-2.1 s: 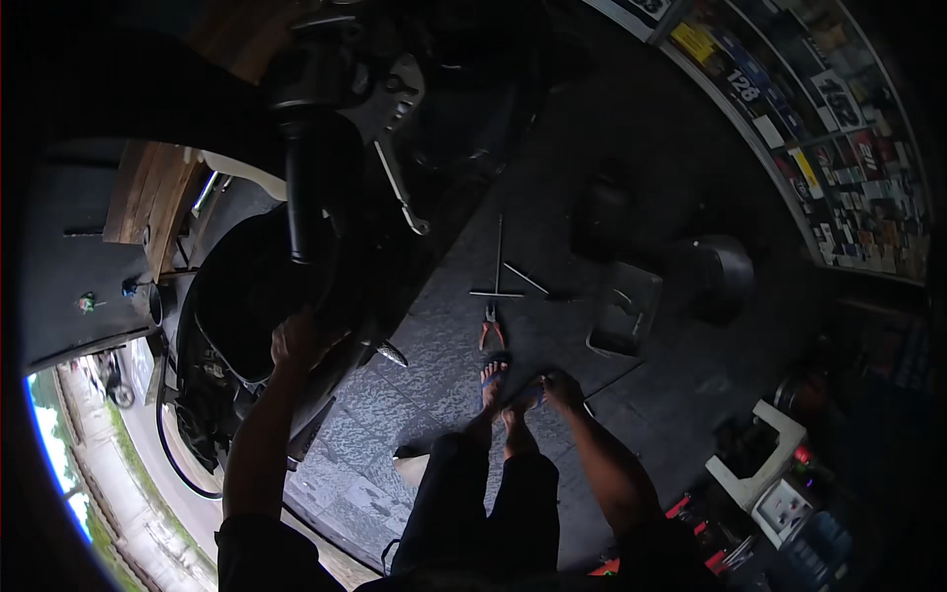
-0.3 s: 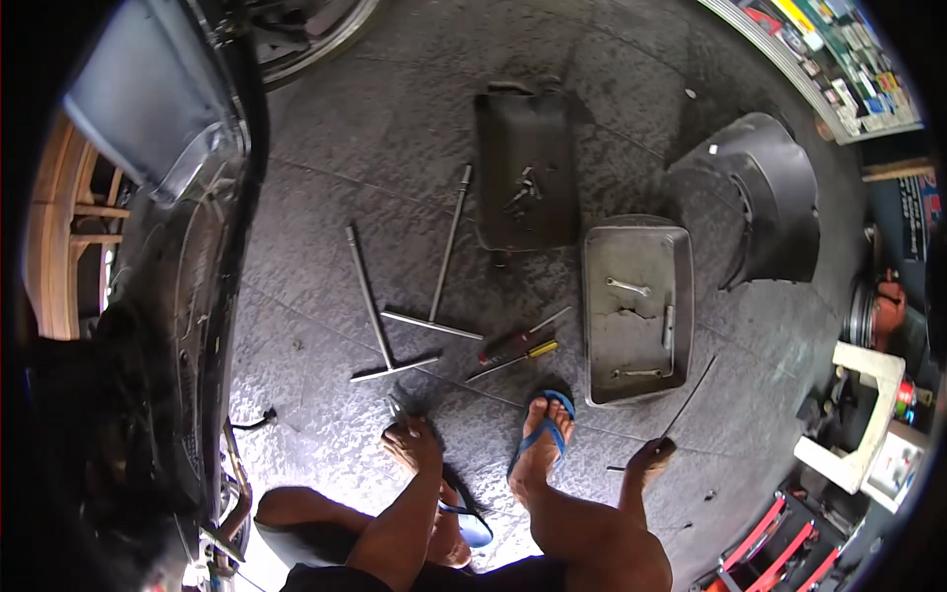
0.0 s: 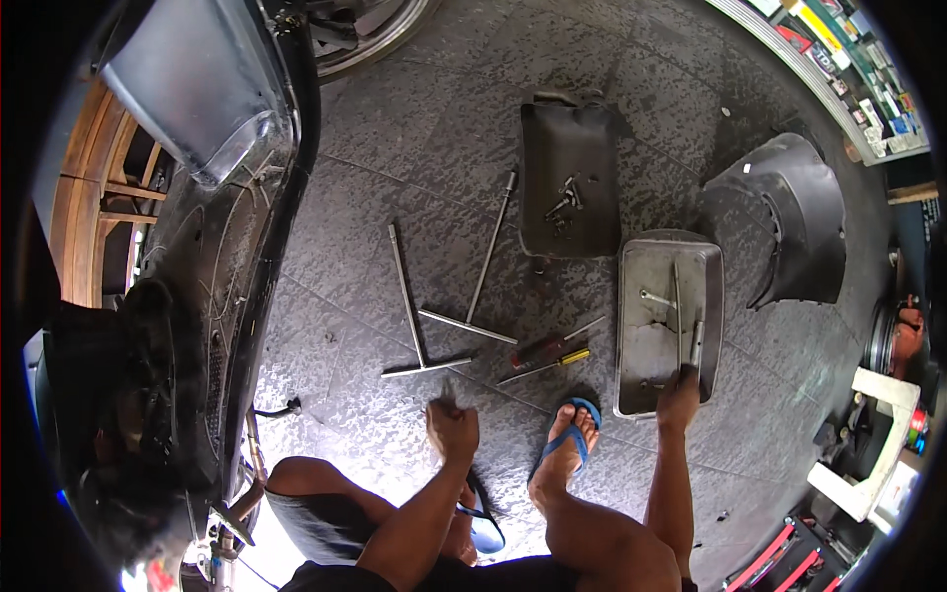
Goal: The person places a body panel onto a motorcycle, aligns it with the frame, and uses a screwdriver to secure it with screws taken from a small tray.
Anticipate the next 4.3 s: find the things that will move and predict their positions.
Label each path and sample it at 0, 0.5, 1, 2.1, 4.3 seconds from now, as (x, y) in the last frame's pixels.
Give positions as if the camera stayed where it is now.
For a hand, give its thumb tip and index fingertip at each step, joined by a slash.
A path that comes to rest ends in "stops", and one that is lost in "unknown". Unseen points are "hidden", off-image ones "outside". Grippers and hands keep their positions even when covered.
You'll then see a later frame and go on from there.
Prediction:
curved dark plastic body panel: (795, 215) (795, 215) (795, 215) (795, 215) (781, 169)
dark cut-jerrycan screw tray: (570, 178) (570, 178) (570, 178) (570, 178) (417, 253)
steel T-handle socket wrench: (407, 300) (407, 300) (414, 293) (666, 230) (719, 336)
steel T-handle socket wrench: (491, 252) (483, 236) (401, 287) (613, 219) (719, 336)
orange-handled pliers: (448, 403) (462, 285) hidden (618, 298) (698, 416)
yellow-handled screwdriver: (558, 363) (536, 367) (643, 371) (678, 349) hidden
red-handled screwdriver: (556, 343) (556, 343) (556, 343) (541, 408) (797, 299)
left hand: (464, 401)/(447, 398) (482, 280)/(468, 268) (420, 320)/(405, 315) (604, 311)/(589, 300) (331, 340)/(320, 339)
right hand: (676, 371)/(683, 366) (560, 367)/(560, 351) (630, 373)/(640, 364) (543, 427)/(550, 412) (793, 239)/(791, 245)

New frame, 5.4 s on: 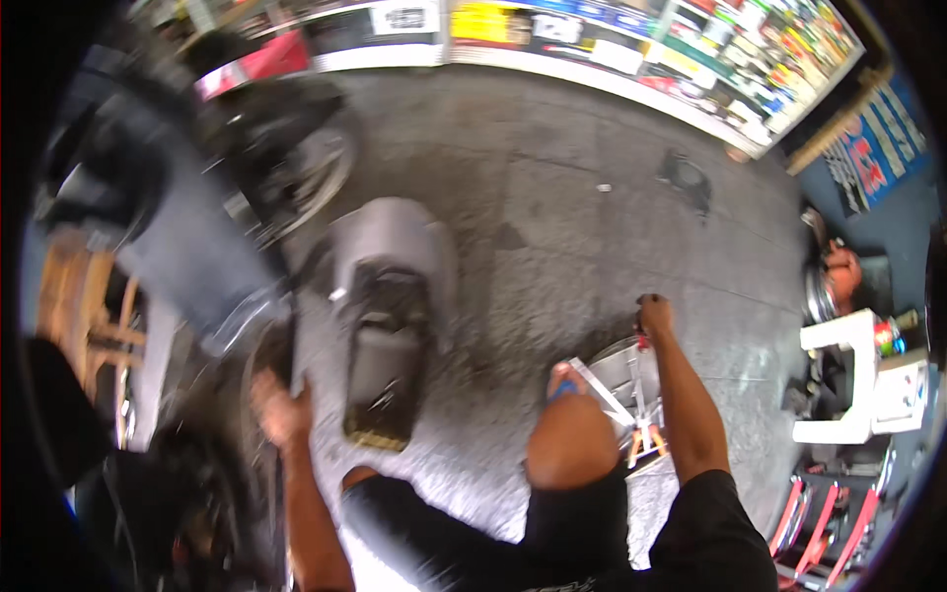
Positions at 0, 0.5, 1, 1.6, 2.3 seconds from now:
flat black cover with round recess: hidden hidden hidden (550, 181) (293, 453)
left hand: (305, 372)/(267, 362) (291, 394)/(252, 363) (278, 391)/(242, 368) (298, 366)/(271, 353) (275, 515)/(267, 498)
right hand: (651, 287)/(645, 296) (720, 234)/(729, 232) (689, 225)/(700, 223) (621, 175)/(619, 170) (306, 391)/(320, 374)

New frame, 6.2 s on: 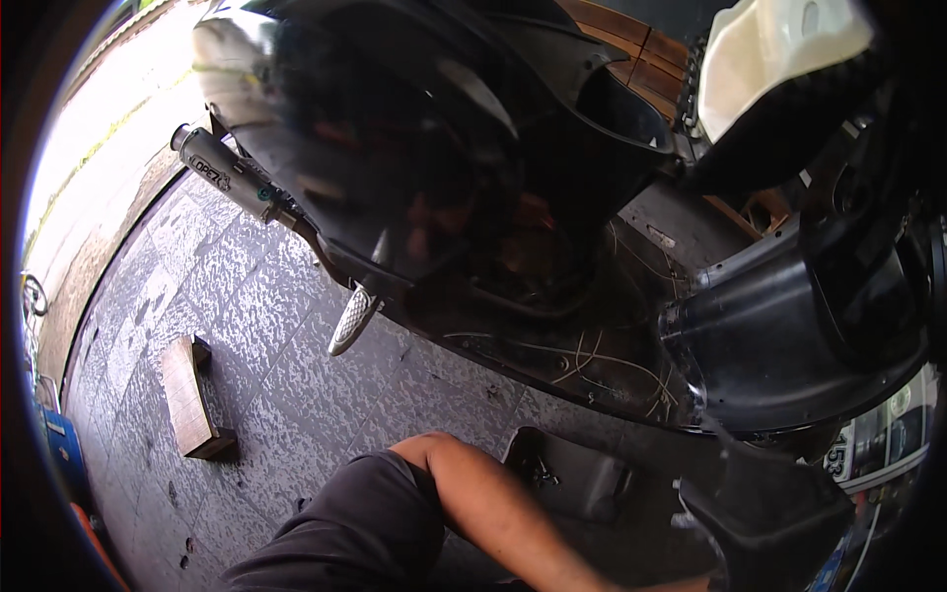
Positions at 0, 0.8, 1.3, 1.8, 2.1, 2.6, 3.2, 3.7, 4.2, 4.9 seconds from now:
curved dark plastic body panel: hidden (726, 430) (742, 432) (729, 377) (714, 392) (687, 374) (672, 369) (649, 364) (654, 361) (713, 512)
left hand: outside (585, 522)/(617, 474) (564, 338)/(548, 297) (554, 373)/(586, 374) (518, 484)/(582, 452) (610, 431)/(593, 432) (699, 289)/(625, 235) unknown

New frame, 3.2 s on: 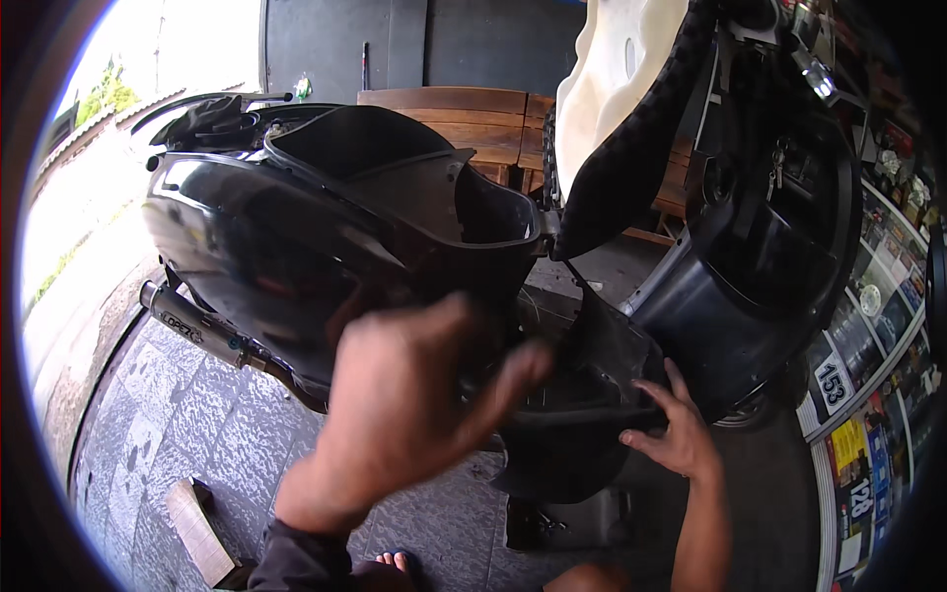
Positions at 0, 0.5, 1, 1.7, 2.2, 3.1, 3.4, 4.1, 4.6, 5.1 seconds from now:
curved dark plastic body panel: (595, 400) (570, 404) (573, 403) (694, 498) (705, 576) (705, 526) stops
dark cut-jerrycan screw tray: (567, 519) (567, 519) (567, 519) (567, 519) (570, 511) (564, 498) stops
left hand: (541, 351)/(488, 333) outside (702, 19)/(673, 7) (594, 335)/(592, 328) (533, 505)/(535, 502) (408, 545)/(409, 539) (386, 548)/(387, 542) (397, 548)/(398, 543) (447, 552)/(449, 564) (472, 590)/outside
right hand: (628, 437)/(641, 381) (594, 440)/(618, 393) (597, 444)/(617, 400) (708, 554)/(726, 505) (753, 578)/(760, 558) (555, 524)/(553, 515) (537, 530)/(536, 522) (527, 512)/(531, 507) (546, 523)/(550, 527) (550, 585)/(549, 578)

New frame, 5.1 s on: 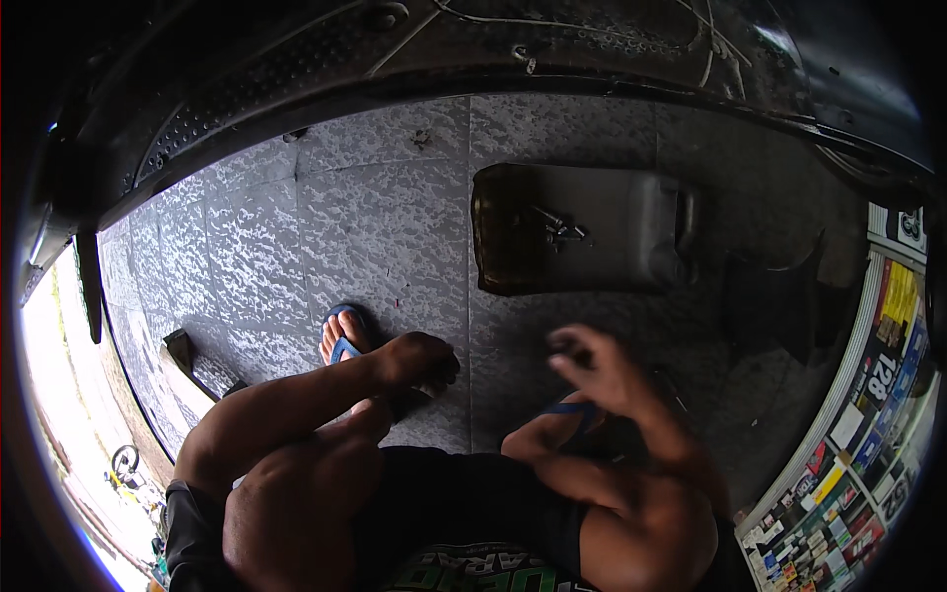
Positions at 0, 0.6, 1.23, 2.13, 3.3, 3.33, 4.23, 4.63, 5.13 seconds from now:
red-handled screwdriver: hidden (662, 377) (620, 354) (560, 369) hidden hidden hidden hidden hidden
small metal screw: hidden hidden (488, 299) (343, 201) hidden hidden hidden hidden hidden
left hand: (453, 353)/(457, 364) (454, 347)/(462, 347) (449, 265)/(469, 267) (306, 145)/(333, 132) unknown
right hand: (560, 361)/(560, 338) (658, 378)/(671, 359) (668, 384)/(680, 351) (655, 470)/(718, 394) unknown

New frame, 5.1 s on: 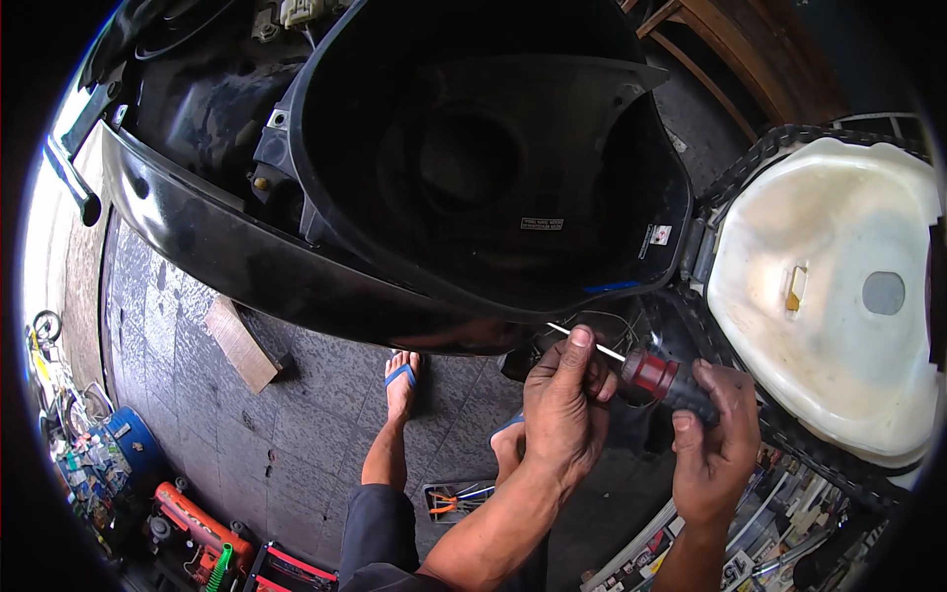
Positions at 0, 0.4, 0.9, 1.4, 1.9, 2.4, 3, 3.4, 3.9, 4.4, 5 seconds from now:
red-handled screwdriver: (639, 369) (639, 369) (634, 380) (628, 359) (641, 354) (622, 365) (612, 405) (386, 536) (402, 61) (614, 55) (705, 120)
left hand: (577, 324)/(598, 328) (578, 319)/(604, 330) (574, 313)/(592, 333) (580, 321)/(606, 326) (585, 324)/(599, 330) (564, 336)/(587, 338) (497, 435)/(511, 417) (326, 541)/(383, 458) (265, 84)/(379, 50) (576, 35)/(564, 57) (618, 88)/(586, 89)
right hand: (679, 407)/(706, 365) (694, 394)/(702, 359) (681, 401)/(694, 373) (632, 361)/(660, 349) (632, 369)/(656, 348) (629, 372)/(647, 343) (596, 420)/(613, 402) (343, 564)/(328, 527) (245, 88)/(326, 54) (580, 40)/(596, 24) (670, 81)/(660, 77)

